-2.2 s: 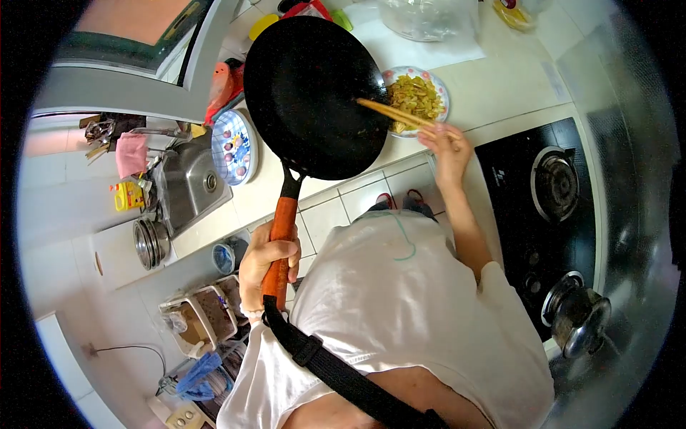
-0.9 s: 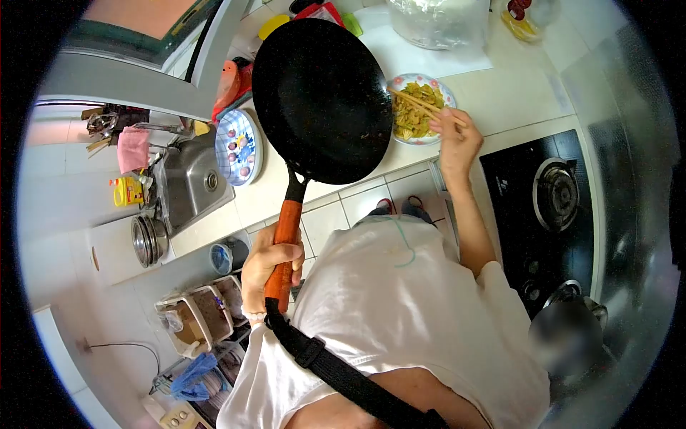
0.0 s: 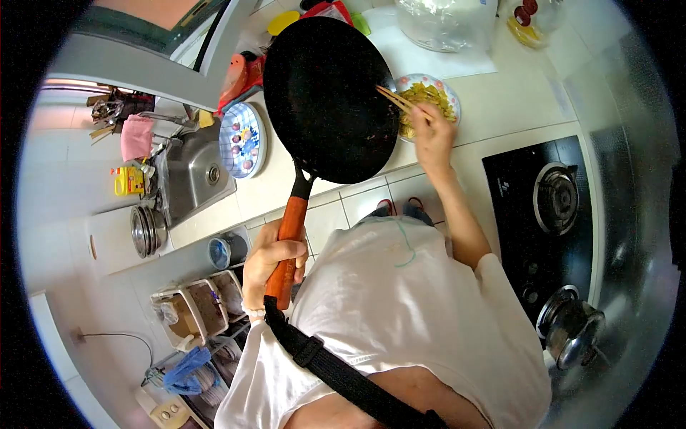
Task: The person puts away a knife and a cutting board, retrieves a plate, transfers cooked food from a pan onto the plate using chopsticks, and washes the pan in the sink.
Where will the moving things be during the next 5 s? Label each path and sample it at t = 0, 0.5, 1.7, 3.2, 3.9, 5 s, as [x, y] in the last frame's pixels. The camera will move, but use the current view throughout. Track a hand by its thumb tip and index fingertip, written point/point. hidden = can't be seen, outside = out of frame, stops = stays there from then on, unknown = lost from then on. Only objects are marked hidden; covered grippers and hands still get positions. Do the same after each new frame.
pair of wooden chopsticks: [405, 105] [381, 106] [431, 124] [426, 141] [434, 145] [423, 143]
right hand: [413, 109]/[413, 108] [396, 113]/[394, 108] [446, 132]/[445, 129] [462, 148]/[453, 150] [473, 146]/[464, 147] [461, 146]/[452, 145]

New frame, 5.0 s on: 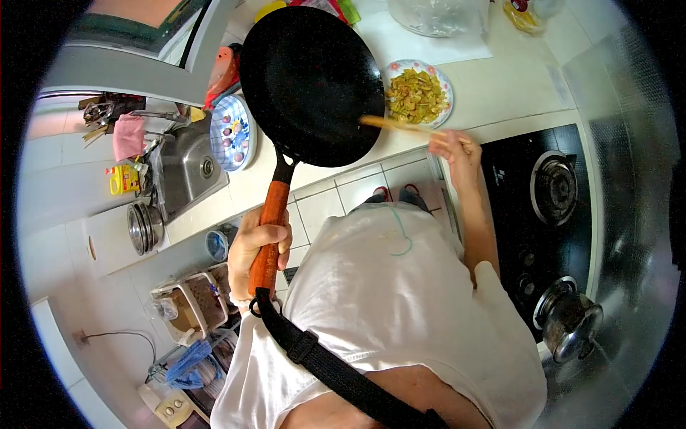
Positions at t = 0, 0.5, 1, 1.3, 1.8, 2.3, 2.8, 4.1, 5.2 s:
black wok with wooden handle: [312, 88] [312, 89] [311, 89] [309, 89] [305, 91] [302, 95] [294, 106] [233, 240] [305, 305]
pair of wooden chopsticks: [412, 130] [440, 113] [414, 124] [419, 118] [410, 125] [434, 111] [464, 125] [396, 114] [414, 133]
left hand: [281, 230]/[287, 222] [281, 227]/[288, 223] [282, 230]/[287, 221] [279, 230]/[285, 223] [278, 231]/[285, 224] [276, 234]/[283, 228] [274, 244]/[281, 240] [255, 351]/[263, 339] [278, 377]/[287, 369]
right hand: [452, 132]/[443, 132] [473, 126]/[465, 124] [457, 132]/[447, 131] [461, 128]/[452, 126] [441, 130]/[432, 132] [462, 122]/[455, 119] [491, 129]/[483, 128] [412, 148]/[404, 131] [521, 335]/[526, 332]

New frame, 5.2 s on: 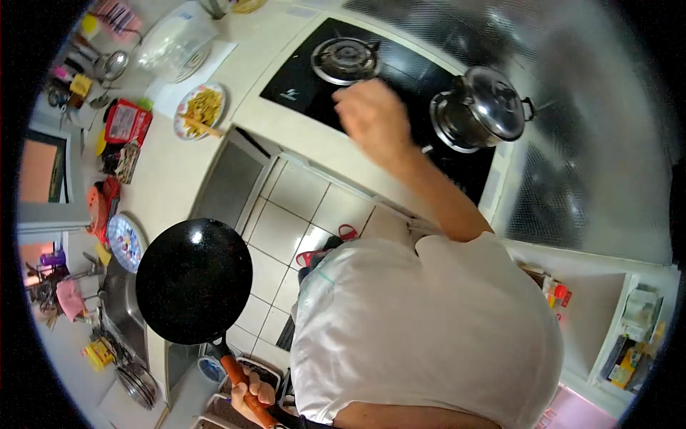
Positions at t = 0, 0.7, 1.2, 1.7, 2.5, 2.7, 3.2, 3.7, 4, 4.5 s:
black wok with wooden handle: [194, 281] [231, 234] [229, 225] [235, 229] [232, 236] [231, 236] [232, 236] [204, 247] [178, 286] [155, 383]
steel pot lid with black knob: [494, 103] [498, 103] [523, 84] [523, 90] [501, 102] [498, 103] [496, 104] [489, 101] stops
left hand: [236, 383]/[242, 371] [254, 346]/[264, 333] [243, 338]/[254, 324] [246, 338]/[257, 326] [248, 342]/[260, 331] [246, 342]/[258, 331] [247, 341]/[260, 329] [234, 344]/[244, 336] [229, 371]/[235, 362] [209, 426]/[211, 419]
right hand: [343, 107]/[341, 99] [510, 95]/[510, 87] [541, 78]/[541, 76] [544, 78]/[546, 74] [518, 89]/[519, 85] [516, 93]/[518, 90] [512, 94]/[515, 90] [503, 89]/[509, 84] [501, 91]/[510, 79] [277, 160]/[278, 148]

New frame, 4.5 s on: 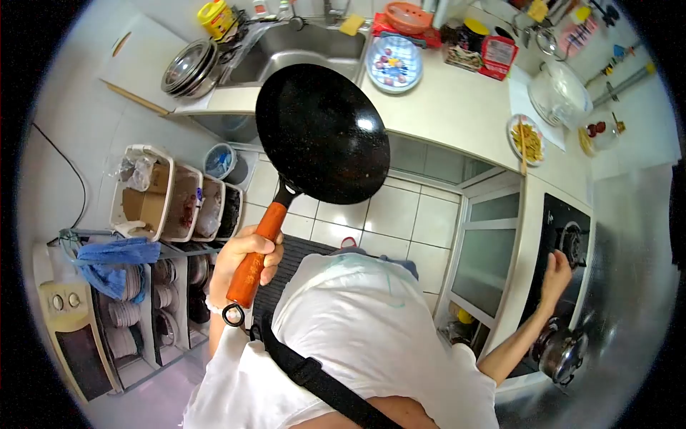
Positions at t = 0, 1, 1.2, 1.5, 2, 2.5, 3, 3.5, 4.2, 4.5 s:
black wok with wooden handle: [322, 134] [265, 28] [273, 26] [278, 32] [278, 40] [283, 47] stops
metal faucet lever: [346, 6] [346, 6] [346, 6] [352, 8] [356, 16] [360, 19] [359, 20] [356, 18] [350, 7] [338, 3]
left hand: [268, 242]/[280, 241] [247, 65]/[256, 67] [256, 58]/[263, 60] [260, 63]/[266, 64] [254, 75]/[263, 78] [260, 91]/[262, 100] [263, 107]/[257, 108] stops
right hand: [553, 254]/[556, 250] [339, 21]/[343, 19] [344, 9]/[350, 8] [344, 5]/[355, 7] [354, 6]/[360, 10] [359, 11]/[365, 16] [360, 12]/[365, 15] [359, 10]/[365, 15] [348, 7]/[356, 11] [293, 58]/[294, 67]

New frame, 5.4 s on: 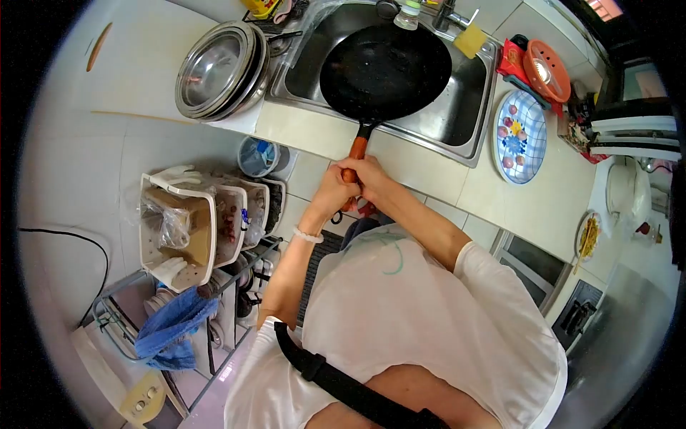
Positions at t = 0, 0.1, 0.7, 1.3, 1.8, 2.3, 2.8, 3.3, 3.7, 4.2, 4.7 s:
black wok with wooden handle: [385, 73] [384, 71] [391, 66] [394, 71] [388, 71] [393, 71] [375, 69] [362, 64] [361, 59] [357, 61] [358, 66]
left hand: [358, 189]/[359, 183] [362, 192]/[362, 186] [368, 180]/[366, 172] [367, 185]/[367, 176] [358, 181]/[358, 175] [366, 178]/[365, 170] [350, 178]/[350, 171] [340, 174]/[338, 164] [330, 168]/[328, 160] [335, 169]/[331, 163] [337, 171]/[333, 165]
right hand: [339, 160]/[342, 166] [340, 169]/[344, 171] [351, 156]/[354, 155] [351, 161]/[353, 160] [344, 158]/[344, 158] [352, 155]/[352, 155] [336, 154]/[333, 154] [326, 151]/[323, 151] [323, 140]/[320, 150] [369, 144]/[376, 157] [360, 143]/[361, 159]

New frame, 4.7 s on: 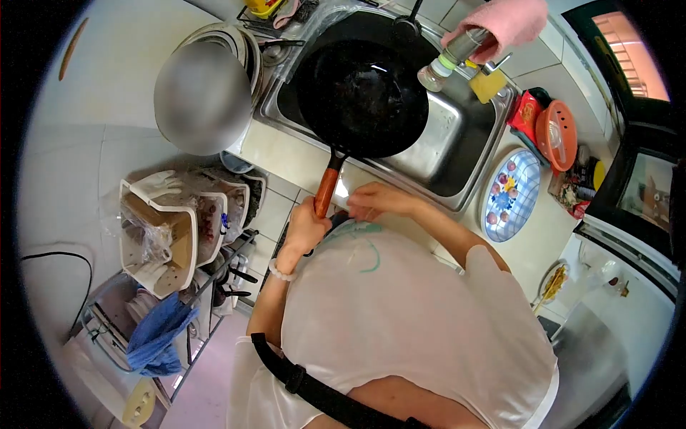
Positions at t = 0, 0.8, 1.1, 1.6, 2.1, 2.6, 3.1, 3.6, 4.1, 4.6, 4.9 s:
black wok with wooden handle: [362, 103] [392, 118] [404, 135] [409, 144] [405, 151] [403, 153] [408, 141] [405, 132] [367, 100] [377, 103] [377, 103]
left hand: [324, 222]/[320, 213] [331, 226]/[338, 208] [331, 232]/[344, 216] [339, 241]/[353, 229] [338, 252]/[350, 245] [338, 254]/[355, 245] [341, 245]/[356, 237] [335, 238]/[352, 230] [319, 214]/[326, 195] [327, 216]/[328, 202] [329, 214]/[330, 202]
right hand: [351, 199]/[350, 210] [327, 206]/[322, 199] [331, 210]/[330, 201] [340, 217]/[342, 206] [341, 227]/[345, 217] [341, 227]/[343, 222] [341, 218]/[348, 215] [335, 213]/[338, 208] [315, 197]/[312, 186] [320, 198]/[315, 189] [322, 198]/[317, 192]

